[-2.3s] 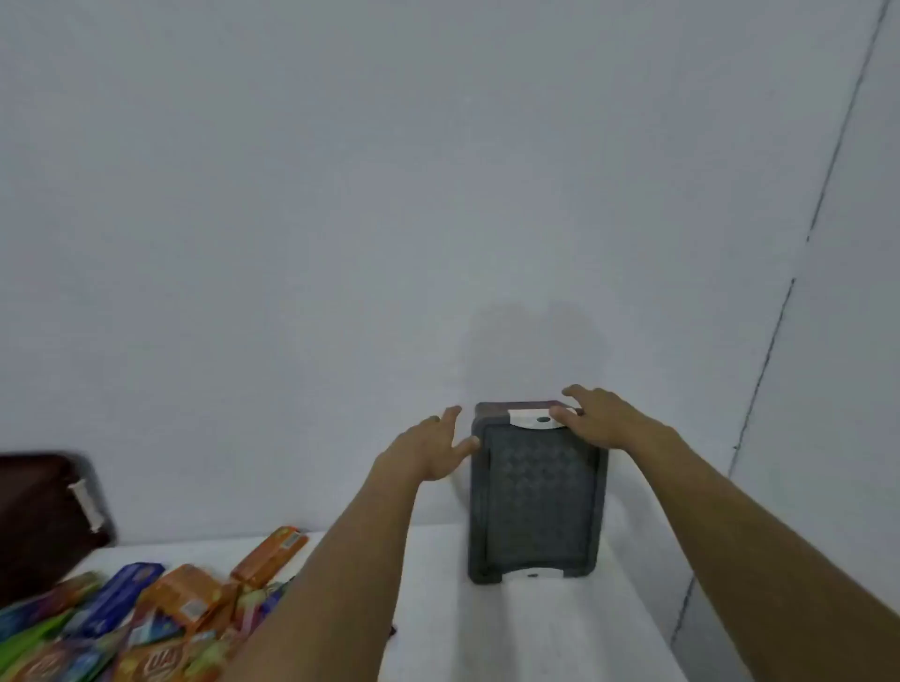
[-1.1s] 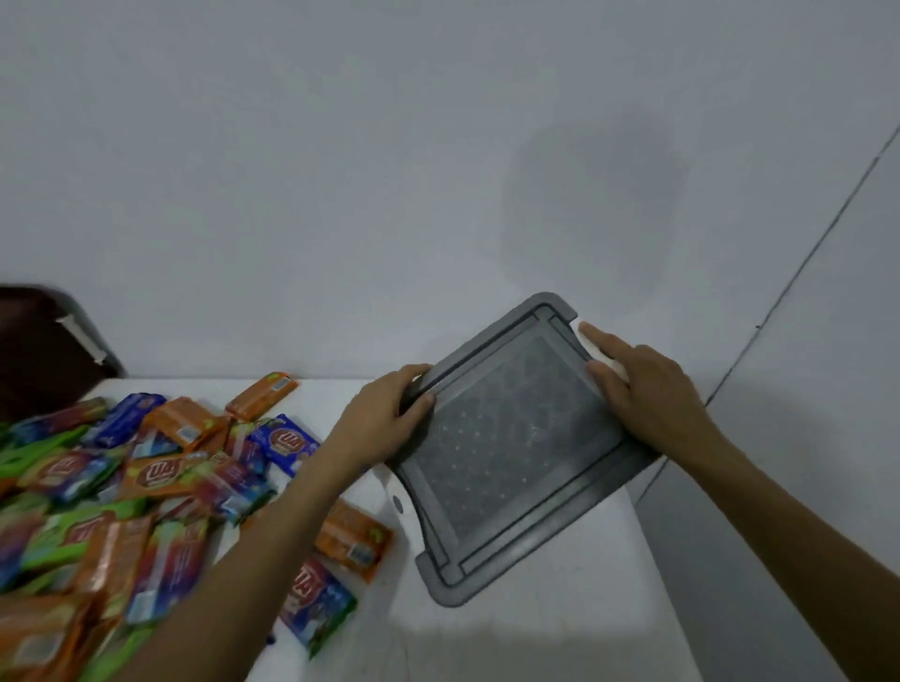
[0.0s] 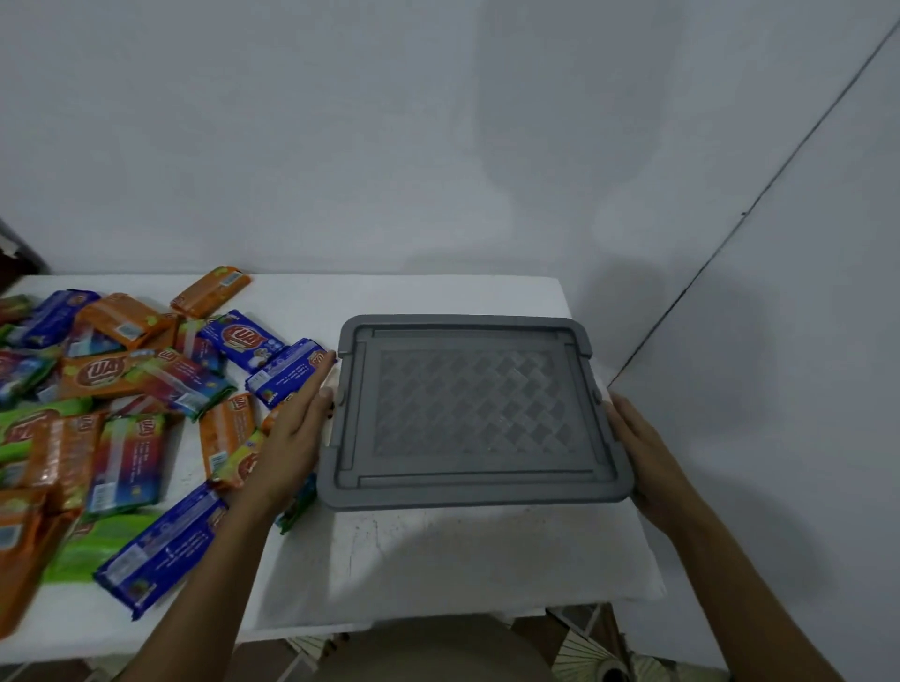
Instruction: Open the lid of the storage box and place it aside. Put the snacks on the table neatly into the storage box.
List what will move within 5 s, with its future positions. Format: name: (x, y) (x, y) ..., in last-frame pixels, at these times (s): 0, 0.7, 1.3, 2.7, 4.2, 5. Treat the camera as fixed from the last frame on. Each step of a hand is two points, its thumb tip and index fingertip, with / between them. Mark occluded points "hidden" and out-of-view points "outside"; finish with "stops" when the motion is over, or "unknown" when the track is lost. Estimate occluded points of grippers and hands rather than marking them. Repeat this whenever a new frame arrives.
gray plastic box lid: (472, 408) (472, 408) (484, 323) (449, 228) stops
brown plastic storage box: (475, 443) (475, 420) stops
blue snack packet: (242, 339) (242, 339) (242, 339) (242, 339) (358, 305) (413, 405)
rainbow snack packet: (183, 382) (183, 382) (183, 382) (183, 382) (257, 318) (368, 338)
left hand: (329, 384)/(331, 344) (356, 385)/(345, 383) (265, 284)/(319, 281) (298, 297)/(306, 288) (217, 291)/(229, 278) (344, 330)/(348, 310)
right hand: (606, 402)/(583, 389) (593, 397)/(589, 396) (664, 289)/(631, 286) (453, 260)/(458, 232) (375, 307)/(370, 286) (436, 409)/(421, 380)

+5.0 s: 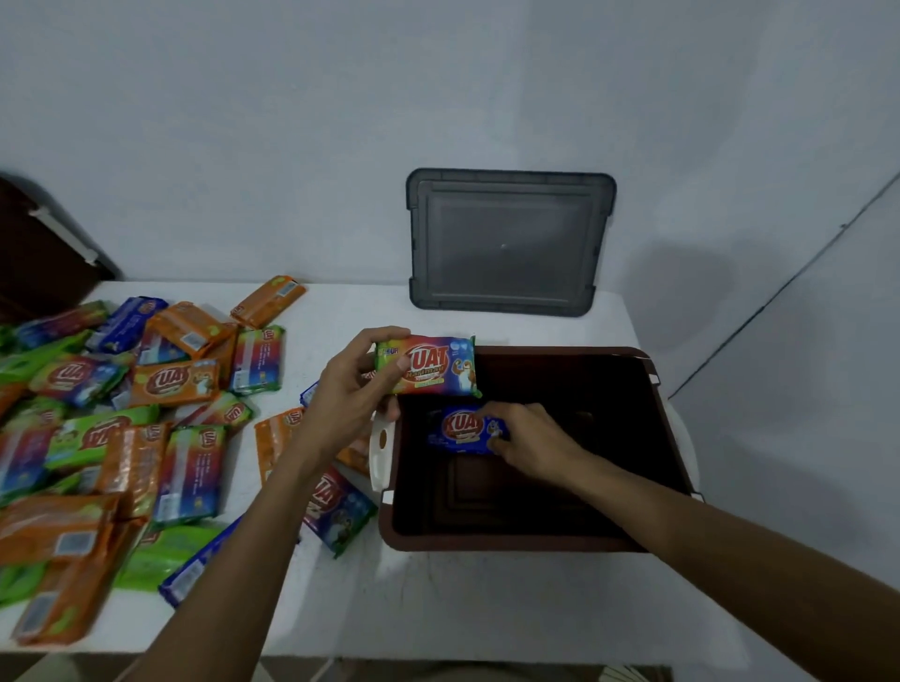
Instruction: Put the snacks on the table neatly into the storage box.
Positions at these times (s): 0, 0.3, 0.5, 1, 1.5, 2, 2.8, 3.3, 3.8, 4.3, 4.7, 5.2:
rainbow snack packet: (429, 366) (453, 367) (520, 393) (538, 430) (529, 438) (529, 438) (529, 438) (529, 438) (529, 438) (529, 438) hidden hidden
blue snack packet: (311, 394) (311, 394) (311, 394) (311, 394) (311, 394) (339, 382) (340, 332) (477, 399) (462, 422) (466, 433) stops
rainbow snack packet: (218, 413) (218, 413) (218, 413) (218, 413) (202, 413) (189, 412) (183, 345) (381, 362) (398, 359) (546, 405) (540, 425) (523, 434)
rainbow snack packet: (193, 472) (193, 472) (193, 472) (193, 472) (193, 472) (193, 472) (193, 472) (193, 472) (193, 472) (193, 472) (193, 472) (164, 440)
left hand: (405, 358)/(410, 336) (431, 358)/(435, 329) (453, 367)/(457, 332) (416, 386)/(425, 376) (239, 422)/(230, 404) (231, 455)/(205, 414) (235, 359)/(212, 307) (382, 377)/(366, 335) (397, 375)/(375, 332) (450, 410)/(452, 373) (436, 409)/(445, 383) (240, 432)/(244, 409)
right hand: (492, 436)/(476, 404) (509, 360)/(504, 337) (547, 385)/(541, 368) (551, 434)/(551, 412) (326, 366)/(326, 343) (304, 414)/(307, 379) (354, 325)/(344, 306) (502, 408)/(484, 379) (488, 409)/(478, 389) (573, 403)/(566, 388) (552, 421)/(557, 403) (282, 395)/(288, 367)

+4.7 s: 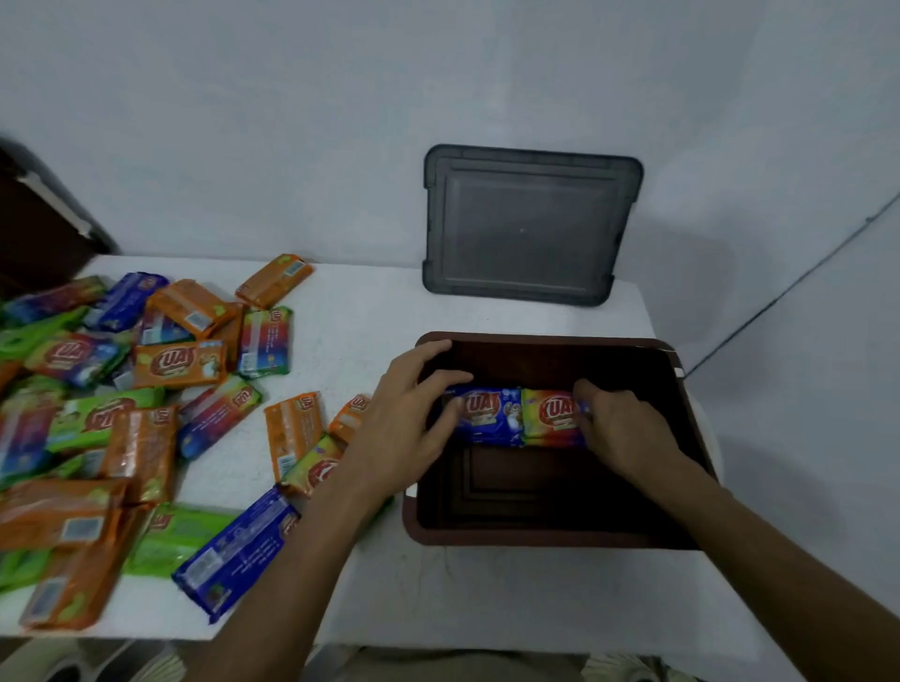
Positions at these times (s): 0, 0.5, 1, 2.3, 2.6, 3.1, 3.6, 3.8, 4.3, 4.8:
rainbow snack packet: (560, 416) (543, 426) (543, 426) (543, 426) (543, 426) (543, 426) (543, 426) (543, 426) hidden hidden
rainbow snack packet: (218, 415) (188, 408) (171, 403) (400, 362) (411, 363) (407, 360) (411, 352) (478, 355) (567, 409) (552, 418)
orange snack packet: (294, 433) (294, 433) (282, 434) (541, 384) (545, 405) (497, 396) (476, 405) stops
left hand: (459, 400)/(466, 373) (250, 418)/(253, 394) (232, 421)/(226, 379) (398, 381)/(380, 324) (400, 376)/(383, 323) (395, 377)/(382, 319) (408, 367)/(386, 311) (464, 374)/(458, 305) (431, 395)/(439, 369) (325, 474)/(342, 437)
right hand: (571, 413)/(575, 395) (299, 382)/(303, 353) (256, 435)/(272, 400) (543, 381)/(545, 349) (540, 411)/(518, 366) (524, 395)/(506, 371) (504, 376)/(496, 362) (509, 363)/(499, 334) (587, 405)/(578, 390) (488, 414)/(490, 371)

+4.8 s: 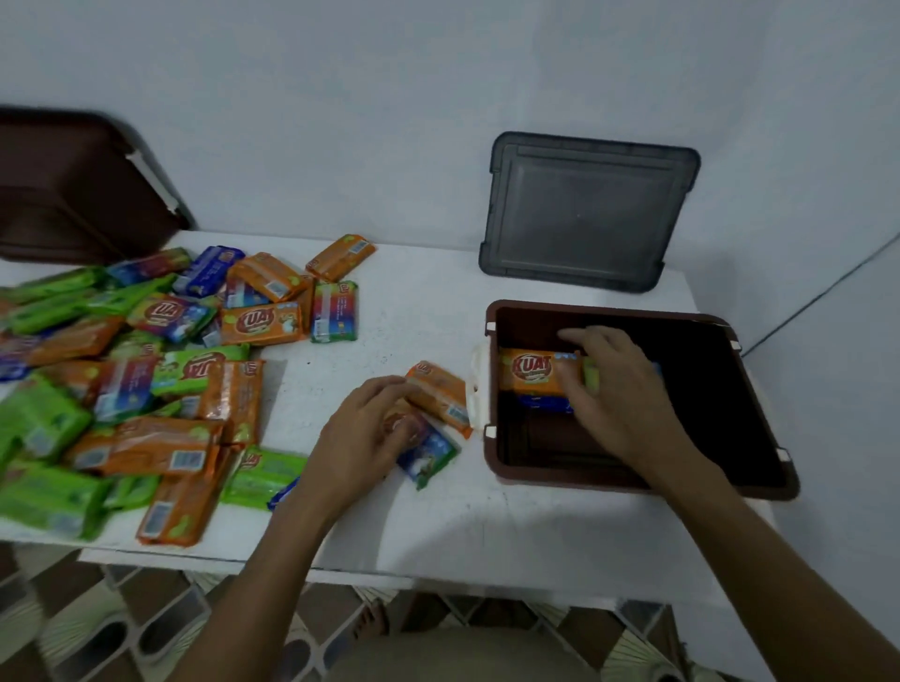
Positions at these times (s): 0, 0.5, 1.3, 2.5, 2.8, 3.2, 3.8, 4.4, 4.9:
rainbow snack packet: (418, 443) (398, 437) (454, 372) (543, 369) stops
blue snack packet: (285, 495) (327, 480) (336, 372) (557, 322) (646, 348) (621, 370) (629, 374) stops
orange snack packet: (440, 395) (440, 395) (440, 395) (440, 395) (440, 395) (440, 395) (440, 395) (410, 403) (377, 396)
green snack packet: (262, 478) (262, 478) (262, 478) (262, 478) (262, 478) (262, 478) (262, 478) (279, 483) (292, 421)
left hand: (410, 417)/(421, 389) (348, 519)/(335, 437) (353, 404)/(338, 338) (563, 342)/(541, 291) (542, 361)/(530, 319) (529, 359)/(522, 327) (319, 467)/(331, 428) (268, 510)/(294, 455) (269, 415)/(286, 412)
right hand: (561, 369)/(563, 332) (385, 466)/(404, 425) (459, 400)/(456, 347) (592, 328)/(577, 305) (678, 353)/(669, 331) (642, 371)/(642, 350) (372, 414)/(368, 366) (409, 432)/(403, 390) (399, 384)/(391, 373)

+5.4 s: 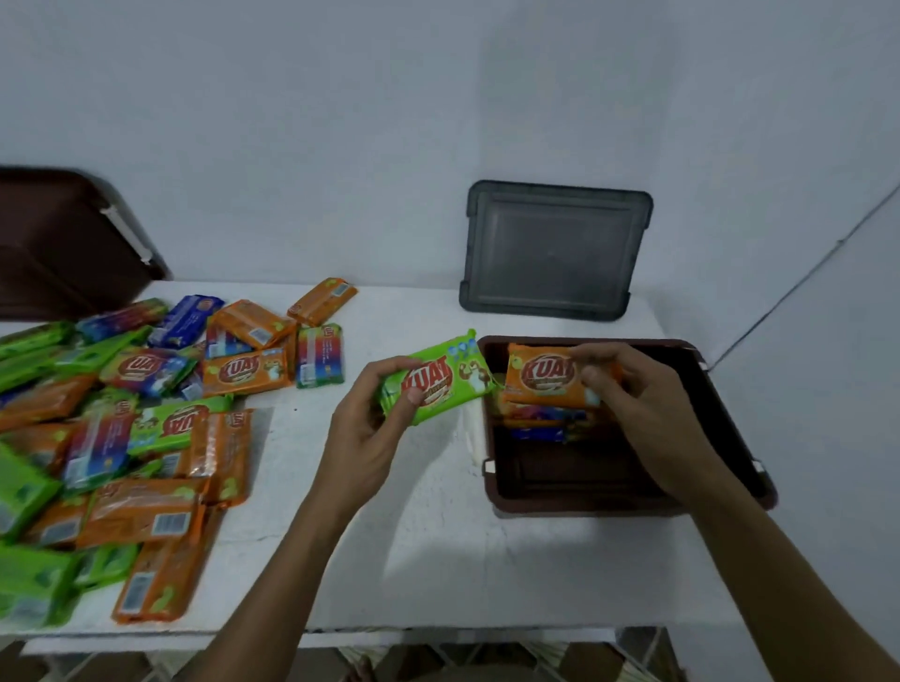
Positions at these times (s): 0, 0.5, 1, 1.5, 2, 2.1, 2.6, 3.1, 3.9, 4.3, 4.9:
orange snack packet: (560, 375) (537, 390) stops
green snack packet: (436, 378) (509, 367) (578, 361) (608, 389) stops
rainbow snack packet: (321, 354) (321, 354) (321, 354) (321, 354) (321, 354) (321, 354) (315, 353) (316, 344) (519, 361) (544, 444) (539, 463)
orange snack packet: (246, 371) (246, 371) (246, 371) (246, 371) (246, 371) (246, 371) (253, 368) (255, 368) (410, 353) (486, 392) (555, 399)
left hand: (417, 390)/(419, 367) (495, 377)/(485, 348) (556, 363)/(545, 323) (510, 392)/(505, 372) (417, 400)/(416, 379) (354, 396)/(354, 376) (252, 392)/(242, 350) (252, 390)/(237, 344) (416, 386)/(400, 320) (493, 422)/(476, 360) (565, 432)/(546, 360)
right hand: (588, 368)/(572, 357) (566, 390)/(543, 364) (615, 357)/(607, 347) (632, 387)/(626, 367) (475, 344)/(468, 316) (420, 340)/(414, 313) (299, 386)/(298, 347) (311, 375)/(297, 359) (549, 356)/(530, 339) (563, 453)/(542, 435) (590, 408)/(571, 375)

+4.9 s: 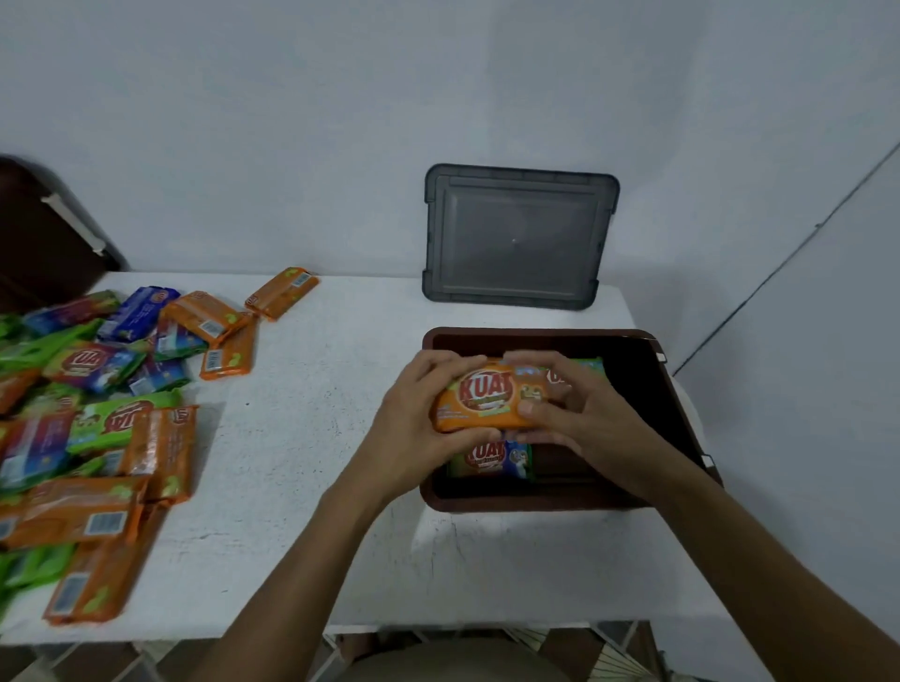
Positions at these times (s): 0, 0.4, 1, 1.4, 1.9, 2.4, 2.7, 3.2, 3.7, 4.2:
orange snack packet: (491, 395) (567, 443) (563, 456) stops
orange snack packet: (160, 450) (160, 450) (160, 450) (160, 450) (163, 439) (202, 427) (234, 422) (503, 403) (490, 441) (490, 447)
orange snack packet: (77, 512) (77, 512) (77, 512) (77, 512) (73, 512) (76, 493) (118, 455) (369, 382) (447, 386) (460, 385)
left hand: (498, 430)/(483, 354) (452, 420)/(452, 387) (408, 457)/(425, 425) (115, 544)/(141, 509) (43, 552)/(70, 489) (30, 499)/(83, 464) (78, 457)/(111, 444) (334, 394)/(349, 372) (414, 394)/(425, 376) (425, 383)/(437, 365)
right hand: (523, 405)/(507, 369) (590, 452)/(576, 437) (523, 424)/(524, 387) (231, 473)/(228, 431) (137, 505)/(110, 463) (194, 465)/(176, 429) (236, 430)/(224, 389) (520, 397)/(506, 379) (507, 452)/(486, 429) (530, 407)/(527, 413)

